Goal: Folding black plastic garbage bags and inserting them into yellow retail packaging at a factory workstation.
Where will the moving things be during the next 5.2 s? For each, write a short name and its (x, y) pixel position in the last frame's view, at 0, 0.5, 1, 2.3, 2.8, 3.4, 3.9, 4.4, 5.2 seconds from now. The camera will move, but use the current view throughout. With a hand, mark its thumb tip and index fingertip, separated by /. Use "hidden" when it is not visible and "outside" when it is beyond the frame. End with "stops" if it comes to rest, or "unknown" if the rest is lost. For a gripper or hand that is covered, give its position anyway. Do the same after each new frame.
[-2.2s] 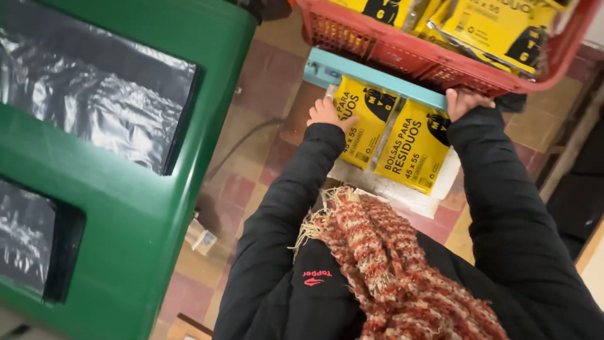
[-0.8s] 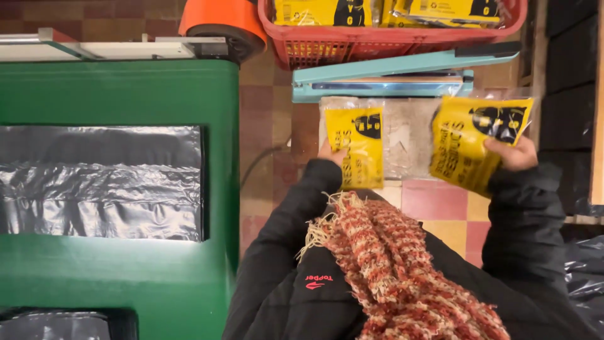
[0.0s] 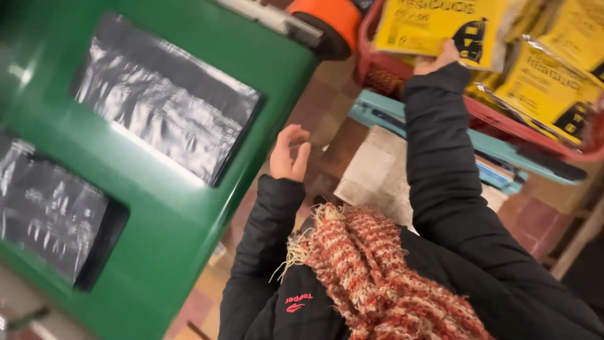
yellow pack of garbage bags: (442, 24) (386, 37) hidden hidden hidden hidden hidden hidden hidden
stack of black garbage bags: (168, 101) (180, 110) (163, 106) (177, 124) (175, 124) (189, 125) (227, 120) (197, 133) (197, 133)
stack of black garbage bags: (52, 210) (52, 210) (52, 210) (52, 210) (52, 210) (52, 210) (52, 210) (76, 218) (104, 241)
left hand: (305, 147)/(295, 128) (234, 177)/(204, 162) (206, 176)/(195, 175) (150, 158)/(150, 158) (185, 132)/(168, 114) (206, 181)/(203, 179) (200, 135)/(203, 136) (121, 225)/(76, 221) (111, 299)/(106, 295)
right hand: (449, 35)/(444, 23) (243, 95)/(254, 72) (232, 75)/(230, 56) (182, 99)/(170, 96) (168, 138)/(173, 124) (200, 166)/(183, 143) (246, 126)/(244, 125) (137, 171)/(143, 168) (64, 235)/(89, 245)

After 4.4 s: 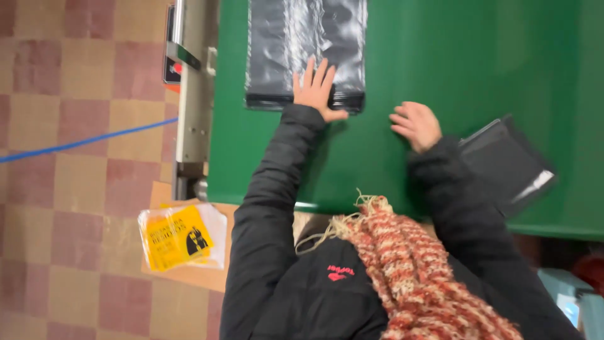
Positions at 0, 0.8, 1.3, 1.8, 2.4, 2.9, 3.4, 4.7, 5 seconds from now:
stack of black garbage bags: (306, 42) (310, 98) (333, 64) (341, 77) (318, 93) (324, 96) (317, 107) (382, 132) (349, 141)
left hand: (349, 117)/(335, 69) (302, 174)/(306, 169) (346, 70)/(345, 60) (298, 57)/(296, 40) (271, 56)/(268, 48) (320, 79)/(324, 56) (278, 137)/(274, 92) (366, 104)/(355, 95) (281, 178)/(271, 176)
right hand: (416, 106)/(411, 102) (333, 79)/(314, 95) (393, 114)/(373, 127) (387, 35)/(401, 23) (347, 103)/(335, 93) (307, 82)/(317, 55) (330, 109)/(352, 75) (385, 124)/(407, 85) (350, 136)/(354, 125)

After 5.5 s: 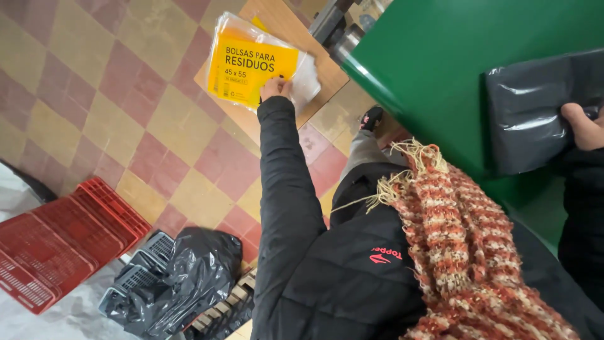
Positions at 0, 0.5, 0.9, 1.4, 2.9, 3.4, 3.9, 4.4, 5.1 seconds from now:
stack of black garbage bags: (545, 111) (528, 136) (530, 145) (483, 123) hidden hidden hidden hidden hidden
yellow printed packaging sleeve: (253, 71) (408, 19) (552, 19) (557, 14) (501, 70) stops
yellow printed packaging sleeve: hidden (248, 65) (248, 65) (248, 65) (248, 65) (242, 55) (516, 25) outside outside
left hand: (291, 82)/(285, 82) (434, 54)/(439, 52) (523, 78)/(518, 74) (533, 81)/(546, 70) (339, 78)/(333, 73) (270, 70)/(266, 70) (517, 95)/(525, 88) (601, 186)/(601, 181) outside
right hand: (565, 109)/(571, 88) (562, 138)/(565, 120) (557, 157)/(568, 138) (497, 114)/(515, 106) unknown

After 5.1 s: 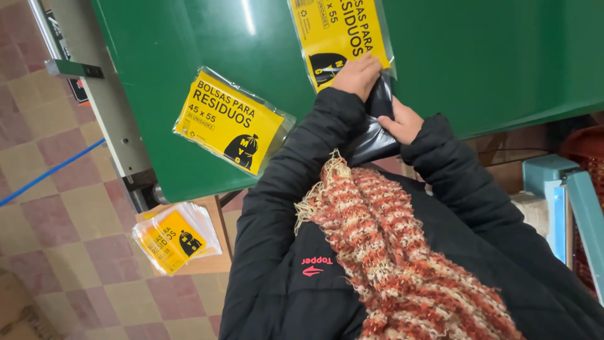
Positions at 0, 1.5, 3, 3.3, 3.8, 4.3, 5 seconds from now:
yellow printed packaging sleeve: (233, 123) (233, 123) hidden hidden (411, 192) (437, 265) (450, 287)
yellow printed packaging sleeve: (342, 38) (181, 110) (195, 136) (285, 225) (366, 189) (414, 212) (423, 217)
left hand: (377, 76)/(378, 64) (176, 149)/(165, 154) (249, 137)/(201, 98) (308, 205)/(311, 184) (355, 177)/(359, 167) (422, 187)/(422, 181) (456, 182)/(436, 172)
right hand: (380, 117)/(380, 89) (249, 63)/(255, 71) (246, 135)/(251, 134) (288, 252)/(292, 251) (421, 183)/(418, 172) (461, 277)/(468, 279) (476, 314)/(495, 320)

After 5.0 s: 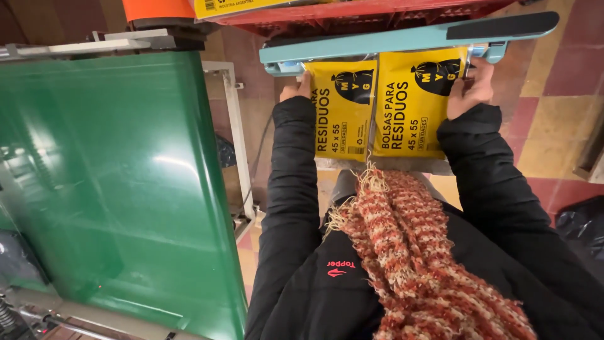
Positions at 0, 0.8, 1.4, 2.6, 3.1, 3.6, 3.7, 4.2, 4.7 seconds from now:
light blue heat sealer with lever: (401, 42) (401, 42) (401, 42) (356, 51) (354, 49) (355, 49) (355, 49) (354, 48) (361, 44)
yellow printed packaging sleeve: (418, 104) (408, 107) (405, 105) (391, 109) stops
yellow printed packaging sleeve: (341, 110) (331, 111) (327, 109) (318, 110) (318, 110) (318, 110) (318, 110) (318, 110) (326, 108)
left hand: (307, 73)/(302, 84) (293, 78)/(289, 85) (290, 77)/(284, 82) (302, 151)/(295, 150) (298, 157)/(290, 157) (297, 156)/(291, 158) (297, 157)/(291, 158) (297, 156)/(291, 158) (317, 113)/(282, 108)
right hand: (462, 79)/(473, 60) (448, 83)/(459, 63) (449, 84)/(458, 66) (393, 45)/(396, 33) (395, 43)/(398, 30) (393, 44)/(398, 32) (393, 44)/(396, 32) (393, 44)/(397, 31) (399, 34)/(402, 27)

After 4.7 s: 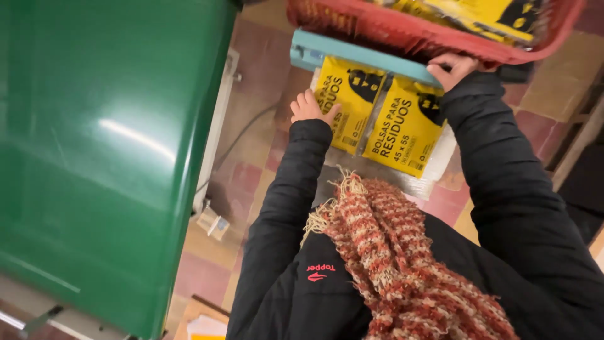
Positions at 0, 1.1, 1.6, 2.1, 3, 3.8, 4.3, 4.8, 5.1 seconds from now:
light blue heat sealer with lever: (394, 64) (402, 42) stops
yellow printed packaging sleeve: (406, 127) (437, 141) hidden hidden hidden hidden hidden hidden hidden
yellow printed packaging sleeve: (347, 104) (372, 152) (440, 67) outside hidden hidden hidden hidden hidden
stack of black garbage bags: hidden (80, 116) (80, 116) (80, 116) (39, 127) (80, 102) (59, 122) (62, 126) (71, 140)
left hand: (337, 107)/(309, 91) (338, 151)/(338, 129) (342, 132)/(317, 103) (196, 179)/(167, 173) (138, 173)/(130, 172) (86, 149)/(92, 151) (99, 143)/(101, 146) (104, 110)/(81, 101) (134, 157)/(104, 140)
right hand: (430, 65)/(433, 61) (430, 153)/(438, 136) (465, 73)/(463, 46) (286, 42)/(283, 34) (143, 52)/(132, 37) (87, 44)/(69, 20) (97, 85)/(82, 88) (74, 108)/(63, 99) (125, 116)/(99, 93)

